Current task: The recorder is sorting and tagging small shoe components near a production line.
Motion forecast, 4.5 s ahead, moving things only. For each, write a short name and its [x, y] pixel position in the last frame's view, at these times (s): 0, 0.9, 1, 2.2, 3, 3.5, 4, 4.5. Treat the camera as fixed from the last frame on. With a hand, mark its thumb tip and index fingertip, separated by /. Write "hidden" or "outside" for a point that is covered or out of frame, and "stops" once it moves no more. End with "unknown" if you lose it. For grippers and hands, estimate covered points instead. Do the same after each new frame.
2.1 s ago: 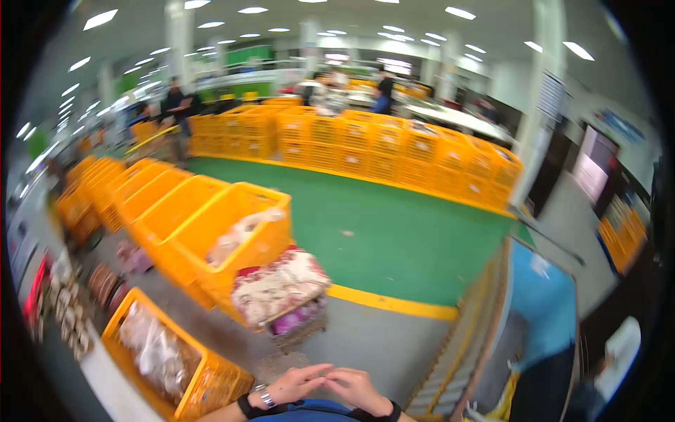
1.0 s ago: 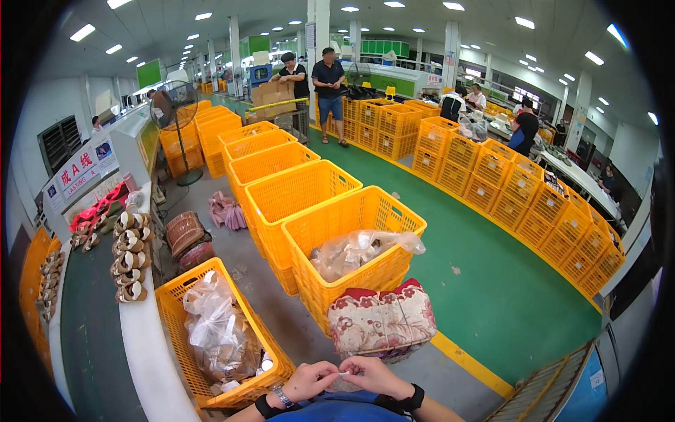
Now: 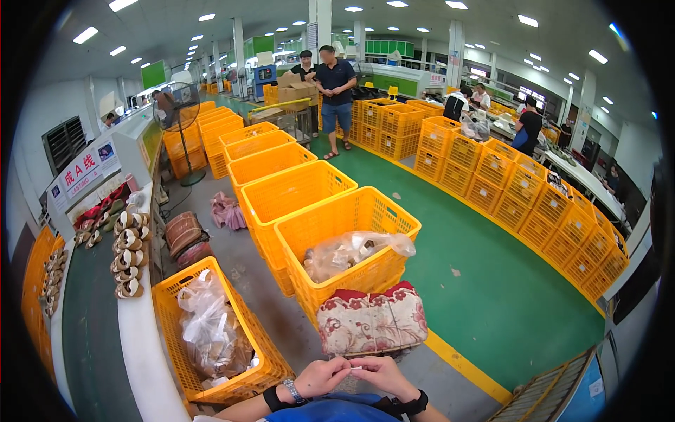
small metallic shoe ornament with white tag: [355, 368] [339, 374] [337, 373] [343, 384] stops
left hand: [348, 372]/[347, 368] [336, 377]/[334, 374] [334, 378]/[332, 374] [341, 391]/[338, 386] unknown
right hand: [354, 372]/[348, 362] [343, 376]/[342, 373] [341, 377]/[341, 374] [343, 385]/[342, 380] stops

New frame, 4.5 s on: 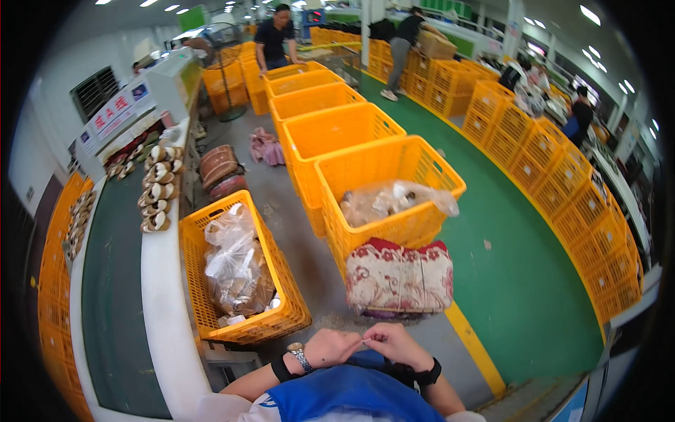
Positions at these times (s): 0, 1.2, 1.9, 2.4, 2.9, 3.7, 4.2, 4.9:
small metallic shoe ornament with white tag: [365, 341] [316, 351] [337, 390] [352, 402] [347, 414] [308, 338] [313, 304] [320, 257]
stool with red floral cushion: [399, 280] [397, 331] [399, 368] [404, 373] [415, 364] stops
left hand: [360, 346]/[355, 344] [310, 352]/[307, 351] [331, 391]/[328, 388] [341, 403]/[335, 400] [340, 415]/[333, 411] [301, 338]/[303, 333] [243, 295]/[243, 296] [320, 254]/[316, 256]
right hand: [367, 342]/[366, 338] [413, 359]/[405, 359] [419, 384]/[416, 389] [415, 390]/[413, 388] [427, 411]/[427, 409] [310, 339]/[314, 321] [239, 301]/[238, 288] [343, 262]/[343, 258]

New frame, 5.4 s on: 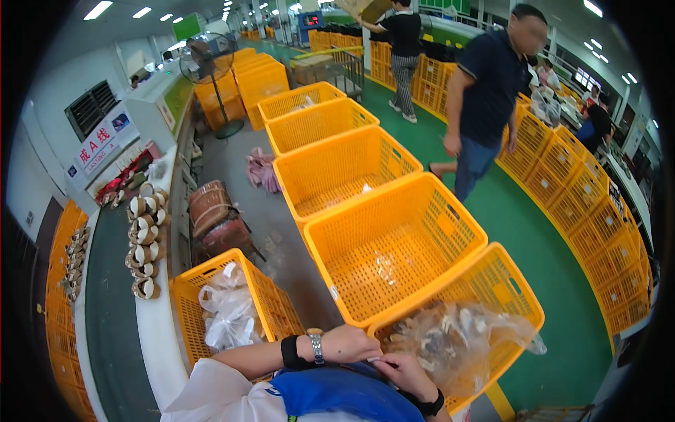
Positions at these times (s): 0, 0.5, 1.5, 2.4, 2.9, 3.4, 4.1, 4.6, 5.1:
small metallic shoe ornament with white tag: [374, 359] hidden hidden [287, 264] [282, 273] [283, 273] [280, 268] [280, 273] [284, 263]
left hand: [372, 350]/[363, 346] [320, 182]/[321, 186] [302, 294]/[309, 297] [287, 261]/[287, 263] [284, 271]/[284, 272] [285, 268]/[282, 270] [282, 265]/[279, 266] [281, 269]/[281, 270] [284, 257]/[284, 257]
right hand: [375, 368]/[374, 364] [344, 285]/[346, 283] [307, 294]/[313, 293] [284, 267]/[287, 271] [273, 278]/[277, 282] [279, 275]/[282, 279] [278, 273]/[281, 275] [279, 277]/[281, 278] [281, 262]/[283, 264]

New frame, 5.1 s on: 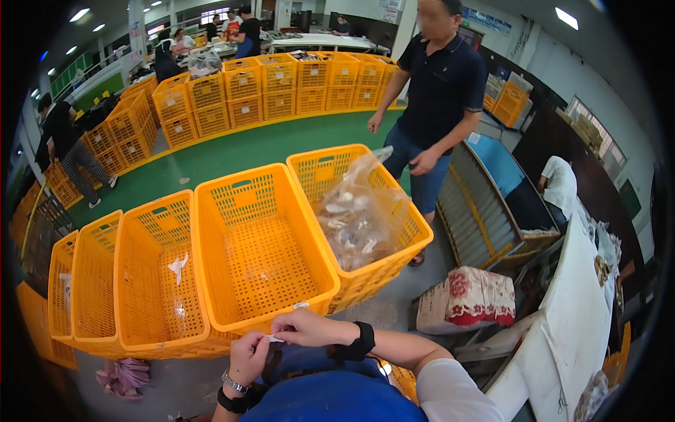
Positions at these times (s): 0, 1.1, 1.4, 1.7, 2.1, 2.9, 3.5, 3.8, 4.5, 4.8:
small metallic shoe ornament with white tag: [275, 339] [284, 322] [281, 325] [282, 331] [267, 325] [251, 322] [254, 331] stops
left hand: [265, 341]/[265, 341] [279, 328]/[275, 310] [281, 338]/[271, 313] [282, 344]/[270, 323] [263, 334]/[261, 332] [233, 318]/[247, 329] [237, 323]/[249, 335] [238, 325]/[250, 336] [242, 331]/[251, 339] [241, 334]/[248, 340]
right hand: [277, 339]/[279, 337] [287, 316]/[284, 318] [285, 316]/[280, 318] [286, 321]/[281, 326] [265, 320]/[263, 324] [253, 317]/[253, 319] [255, 327]/[251, 323] [255, 328]/[249, 322] [256, 326]/[254, 326] [250, 326]/[248, 327]

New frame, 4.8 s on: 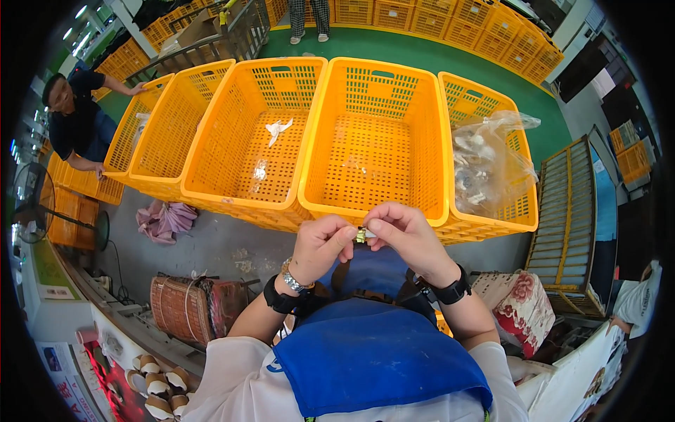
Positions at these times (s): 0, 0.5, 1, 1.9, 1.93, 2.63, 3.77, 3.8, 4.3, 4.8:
small metallic shoe ornament with white tag: [364, 235] [283, 226] [250, 205] [274, 147] [271, 148] hidden hidden hidden hidden hidden
stool with red floral cushion: [516, 308] [516, 308] [516, 308] [516, 308] [516, 308] [534, 312] [502, 316] [501, 317] hidden hidden
left hand: [351, 230]/[352, 239] [274, 222]/[279, 222] [246, 213]/[257, 205] [270, 152]/[262, 164] [270, 149]/[263, 161] [421, 164]/[420, 169] [450, 185]/[445, 194] [451, 186]/[446, 194] [381, 187]/[376, 193] [289, 191]/[287, 202]
right hand: [370, 224]/[364, 225] [286, 220]/[283, 212] [253, 204]/[253, 201] [421, 327]/[420, 328] [419, 337]/[417, 338] [484, 309]/[472, 303] [494, 359]/[488, 354] [492, 360]/[486, 355] [505, 319]/[502, 322] [420, 171]/[424, 176]

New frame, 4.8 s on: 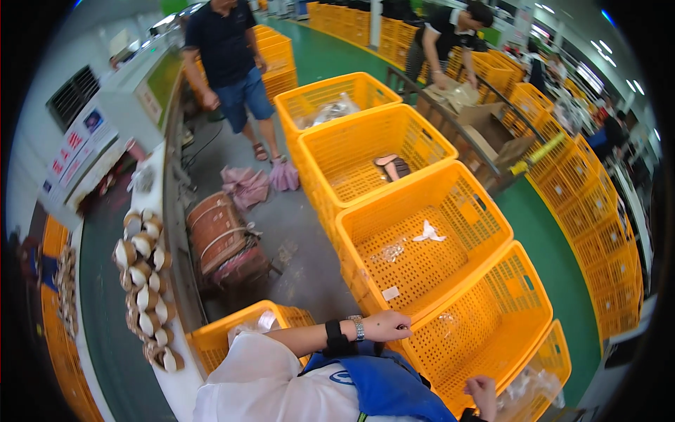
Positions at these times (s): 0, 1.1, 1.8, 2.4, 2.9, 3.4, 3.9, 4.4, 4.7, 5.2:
small metallic shoe ornament with white tag: hidden hidden [443, 367] [423, 385] [420, 379] [420, 363] [430, 352] [419, 317] [407, 281] [381, 276]
left hand: [411, 333]/[401, 333] [448, 345]/[446, 344] [443, 368]/[435, 371] [421, 387]/[419, 385] [417, 382]/[416, 375] [424, 371]/[421, 367] [430, 353]/[424, 353] [419, 318]/[414, 320] [404, 282]/[402, 287] [378, 275]/[375, 277]
right hand: [470, 383]/[468, 386] [437, 352]/[444, 335] [440, 374]/[444, 373] [421, 387]/[422, 387] [423, 382]/[422, 379] [426, 374]/[422, 371] [435, 354]/[431, 354] [425, 317]/[420, 316] [404, 285]/[403, 277] [382, 280]/[381, 277]

